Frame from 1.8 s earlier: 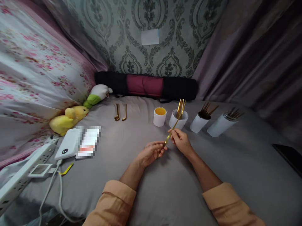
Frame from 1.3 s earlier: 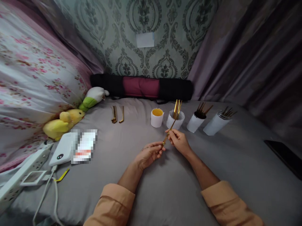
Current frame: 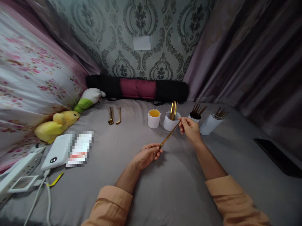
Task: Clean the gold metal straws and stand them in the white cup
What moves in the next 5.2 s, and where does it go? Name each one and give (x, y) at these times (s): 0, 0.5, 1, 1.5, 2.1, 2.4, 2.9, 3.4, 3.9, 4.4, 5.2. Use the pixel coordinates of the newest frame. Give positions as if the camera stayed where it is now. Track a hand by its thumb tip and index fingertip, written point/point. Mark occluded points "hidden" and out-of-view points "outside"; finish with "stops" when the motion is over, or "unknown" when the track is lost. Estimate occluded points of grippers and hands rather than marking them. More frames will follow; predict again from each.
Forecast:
gold metal spoon straw: (170, 133) (171, 133) (173, 131) (187, 113) (189, 107) (187, 108) (182, 108) (177, 109) (175, 110) hidden hidden
left hand: (160, 148)/(162, 146) (159, 147)/(161, 145) (157, 144)/(159, 144) (155, 143)/(157, 142) (154, 142)/(157, 141) (155, 142)/(157, 141) (155, 142)/(157, 141) (155, 142)/(157, 141) (155, 142)/(157, 141) (155, 142)/(157, 141) (154, 144)/(155, 143)
right hand: (183, 118)/(178, 120) (185, 118)/(181, 121) (189, 115)/(186, 118) (208, 100)/(204, 103) (209, 91)/(203, 93) (203, 92)/(198, 94) (191, 95)/(187, 97) (181, 97)/(178, 100) (178, 101)/(175, 104) (179, 101)/(177, 100) (166, 141)/(164, 143)

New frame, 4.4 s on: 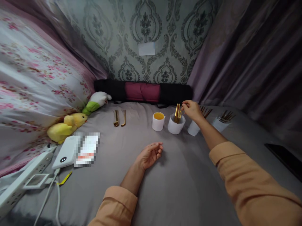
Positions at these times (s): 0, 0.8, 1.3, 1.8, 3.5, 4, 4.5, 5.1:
left hand: (159, 144)/(162, 144) (158, 146)/(160, 146) (158, 146)/(160, 146) (159, 145)/(162, 145) (128, 125)/(129, 125) (126, 124)/(126, 122) stops
right hand: (183, 104)/(181, 103) (171, 144)/(169, 146) (170, 145)/(167, 146) (170, 143)/(167, 145) (169, 138)/(167, 142) (168, 140)/(165, 143) stops

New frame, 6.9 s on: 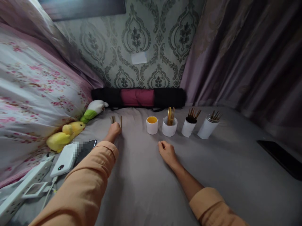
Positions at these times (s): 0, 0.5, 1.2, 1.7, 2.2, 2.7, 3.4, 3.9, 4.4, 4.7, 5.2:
gold metal spoon straw: hidden hidden (124, 123) (126, 125) (132, 129) (136, 131) (138, 130) (146, 130) (155, 141) (160, 139) (161, 137)
right hand: (160, 143)/(158, 147) (160, 143)/(158, 146) (160, 143)/(158, 147) (160, 143)/(158, 147) (159, 143)/(158, 147) (159, 143)/(158, 146) (158, 143)/(156, 146) (158, 143)/(156, 143) (160, 141)/(158, 140) stops

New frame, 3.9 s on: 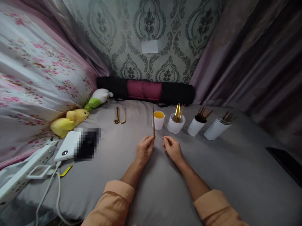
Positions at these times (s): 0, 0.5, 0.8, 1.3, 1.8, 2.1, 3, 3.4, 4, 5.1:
gold metal spoon straw: (154, 125) (162, 137) (168, 136) (169, 134) (169, 133) (170, 133) (172, 133) (171, 135) (171, 136) (172, 137)
left hand: (154, 141)/(157, 136) (157, 145)/(161, 140) (156, 146)/(161, 142) (156, 146)/(161, 142) (157, 145)/(161, 143) (158, 145)/(161, 143) (159, 150)/(162, 144) (161, 150)/(162, 145) (162, 149)/(163, 147) (162, 150)/(163, 147)
right hand: (165, 139)/(162, 139) (168, 138)/(165, 136) (169, 138)/(166, 135) (169, 138)/(166, 135) (169, 136)/(166, 135) (168, 136)/(165, 136) (170, 136)/(167, 135) (170, 136)/(167, 136) (170, 136)/(168, 137) (184, 127)/(180, 128)

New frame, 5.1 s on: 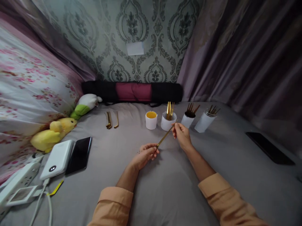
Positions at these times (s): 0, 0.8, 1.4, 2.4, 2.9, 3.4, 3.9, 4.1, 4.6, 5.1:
gold metal spoon straw: (166, 135) (167, 134) (173, 126) (189, 108) (182, 108) (178, 108) (175, 109) (175, 109) (173, 110) (172, 111)
left hand: (157, 148)/(159, 146) (157, 147)/(158, 145) (153, 144)/(155, 141) (150, 142)/(152, 139) unknown
right hand: (176, 124)/(172, 125) (180, 119)/(177, 122) (188, 112)/(185, 115) (206, 96)/(201, 100) (196, 93)/(192, 96) (185, 94)/(182, 97) (179, 98)/(177, 101) (178, 99)/(176, 102) (177, 102)/(175, 104) (176, 102)/(173, 103)

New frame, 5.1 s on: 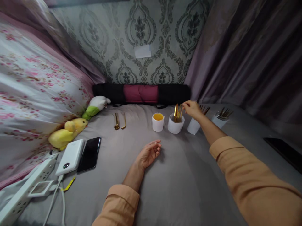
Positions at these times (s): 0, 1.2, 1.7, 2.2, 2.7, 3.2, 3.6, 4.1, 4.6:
left hand: (157, 143)/(160, 141) (157, 144)/(160, 141) (157, 144)/(160, 141) (157, 144)/(160, 141) (157, 144)/(159, 141) (157, 144)/(159, 143) (157, 145)/(159, 143) (157, 144)/(158, 143) (150, 135)/(151, 135)
right hand: (184, 104)/(181, 105) (184, 106)/(182, 107) (186, 105)/(184, 105) (191, 103)/(187, 106) (191, 109)/(188, 114) (174, 127)/(172, 131) (169, 133)/(167, 138) (168, 135)/(165, 140) (167, 136)/(165, 140)

